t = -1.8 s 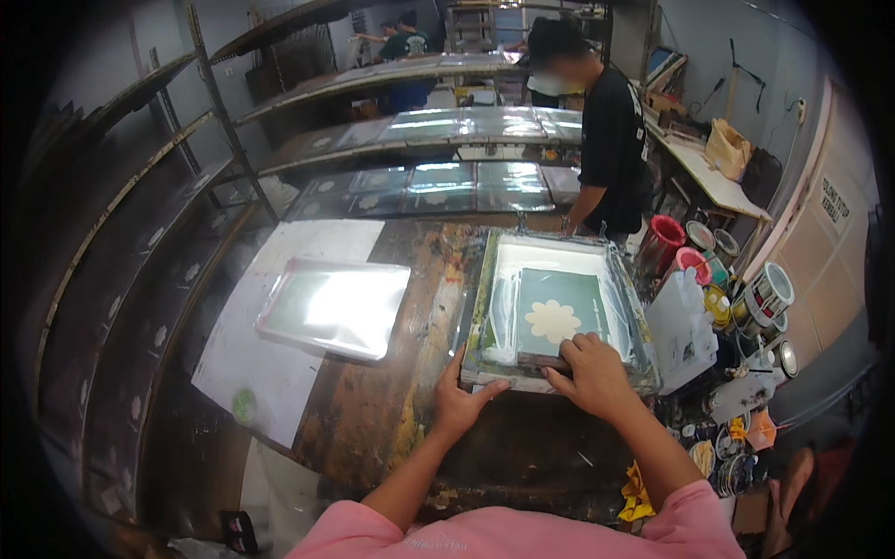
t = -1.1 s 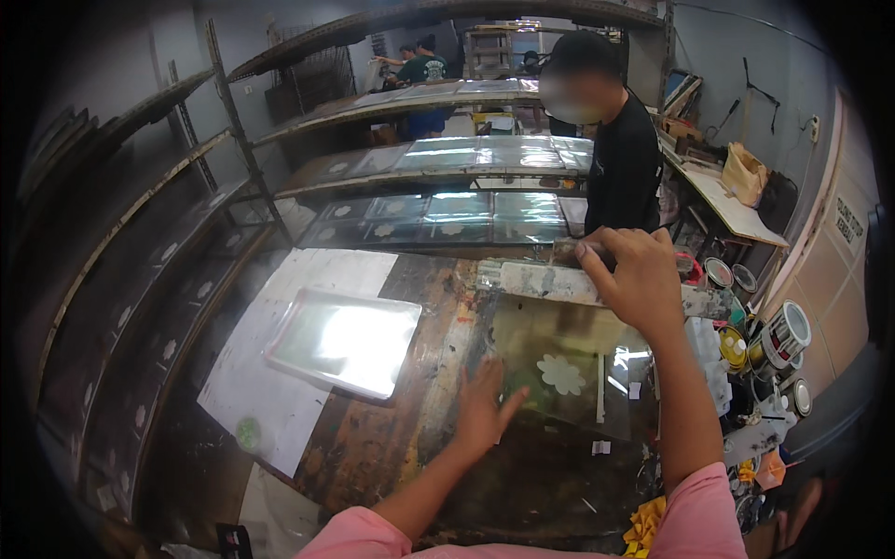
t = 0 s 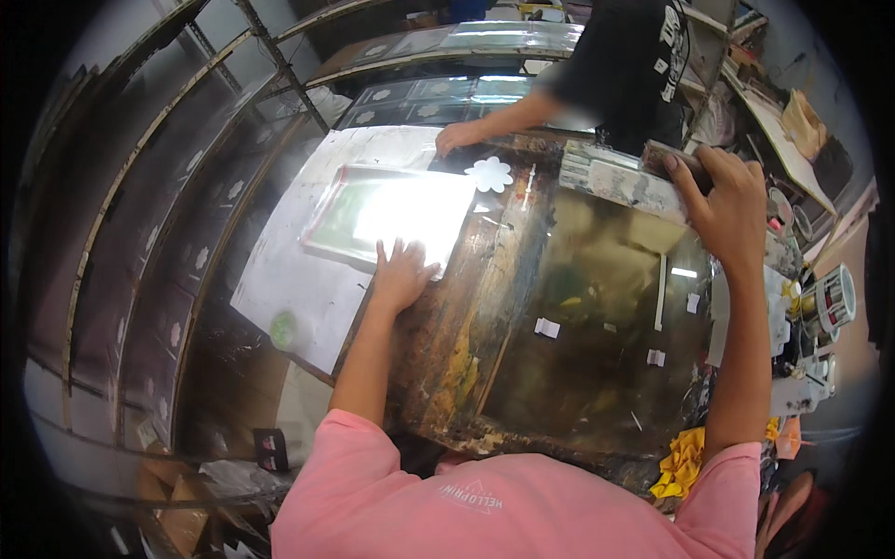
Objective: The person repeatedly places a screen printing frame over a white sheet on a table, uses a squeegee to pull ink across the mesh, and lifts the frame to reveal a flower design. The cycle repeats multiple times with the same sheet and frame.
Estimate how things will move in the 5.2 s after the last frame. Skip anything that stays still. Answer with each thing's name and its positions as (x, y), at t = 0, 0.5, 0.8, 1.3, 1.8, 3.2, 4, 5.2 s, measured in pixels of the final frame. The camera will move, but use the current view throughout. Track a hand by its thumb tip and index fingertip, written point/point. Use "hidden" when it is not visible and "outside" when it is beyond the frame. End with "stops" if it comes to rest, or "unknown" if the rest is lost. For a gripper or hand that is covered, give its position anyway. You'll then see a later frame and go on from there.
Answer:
screen printing frame: (650, 189) (655, 189) (680, 193) (676, 184) (668, 188) (669, 201) (628, 269) (649, 258)
wooden squeegee: (680, 165) (673, 158) (672, 143) (672, 139) (675, 148) (676, 162) (601, 338) (627, 300)
clear plastic sheet: (392, 218) (572, 257) (635, 277) (638, 281) (634, 288) (648, 283) hidden hidden
left hand: (426, 258)/(421, 244) (584, 348)/(574, 284) (660, 374)/(651, 305) (663, 383)/(665, 314) (641, 338)/(628, 279) (622, 373)/(615, 317) (552, 359)/(523, 307) (570, 305)/(533, 257)
right hand: (672, 157)/(701, 172) (660, 156)/(691, 158) (665, 141)/(690, 155) (666, 137)/(693, 159) (663, 143)/(696, 161) (668, 164)/(693, 170) (594, 356)/(605, 333) (624, 301)/(646, 287)

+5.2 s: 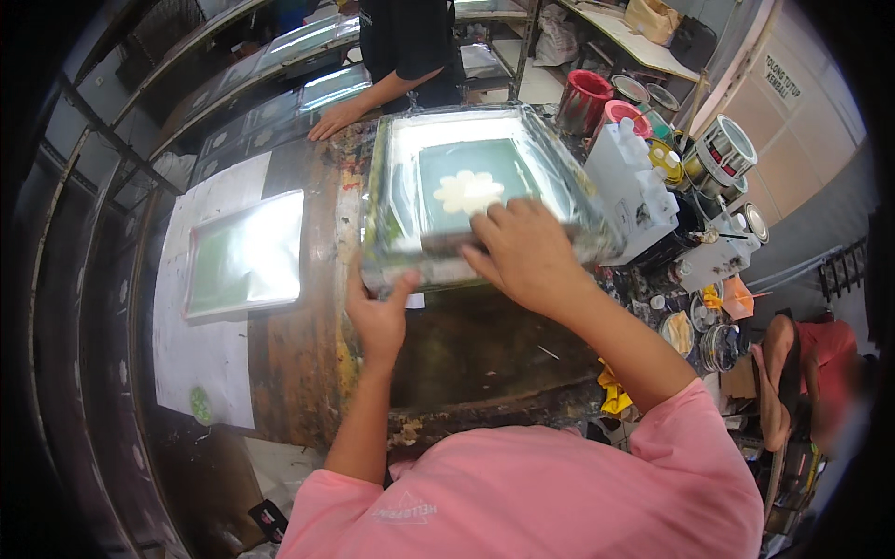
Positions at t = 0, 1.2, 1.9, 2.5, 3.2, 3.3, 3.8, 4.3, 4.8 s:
screen printing frame: (478, 193) (427, 112) (424, 99) (452, 111) (459, 112) stops
wooden squeegee: (468, 243) (451, 70) (451, 59) (423, 68) (420, 73) (439, 72) (436, 73) stops
clear plastic sheet: hidden (285, 210) (262, 151) (262, 151) hidden hidden hidden hidden hidden
clear plastic sheet: hidden hidden (251, 260) (461, 235) stops
left hand: (415, 272)/(368, 241) (264, 243)/(243, 221) (319, 270)/(311, 265) (552, 315)/(519, 250) (557, 313)/(527, 254) (557, 313)/(528, 253) (556, 307)/(523, 242) (557, 303)/(514, 233) (556, 305)/(520, 236)
right hand: (465, 245)/(484, 222) (439, 69)/(486, 66) (433, 65)/(469, 51) (427, 69)/(471, 76) stops

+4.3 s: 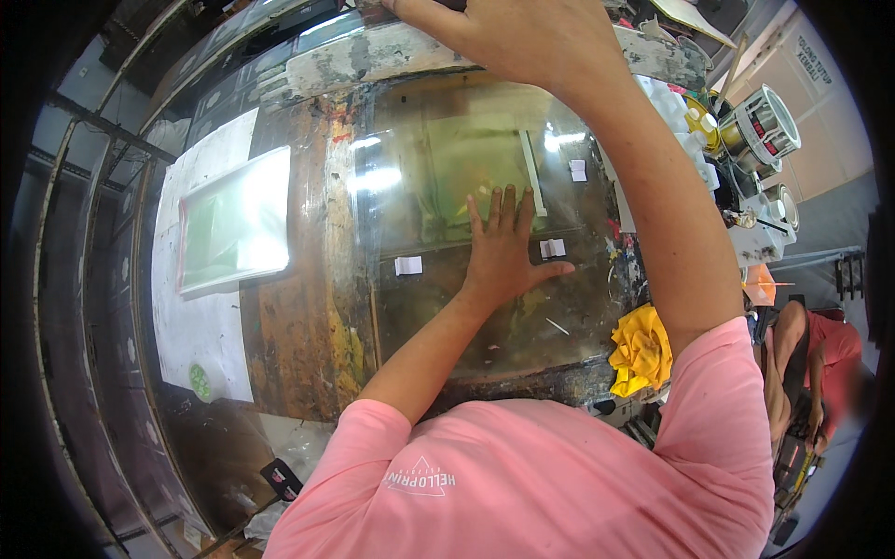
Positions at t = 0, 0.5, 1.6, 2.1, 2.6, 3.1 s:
screen printing frame: (454, 53) (449, 56) (482, 164) (483, 165) (486, 161) (480, 99)
wooden squeegee: (417, 7) (416, 9) (477, 254) (454, 105) (480, 223) (464, 94)
left hand: (570, 270)/(525, 189) (570, 272)/(532, 192) (442, 288)/(384, 246) (444, 294)/(377, 240) (441, 286)/(376, 239) (434, 234)/(349, 183)
right hand: outside/(472, 7) outside/(473, 8) (480, 271)/(488, 247) (447, 111)/(462, 101) (472, 228)/(487, 206) (449, 107)/(486, 85)

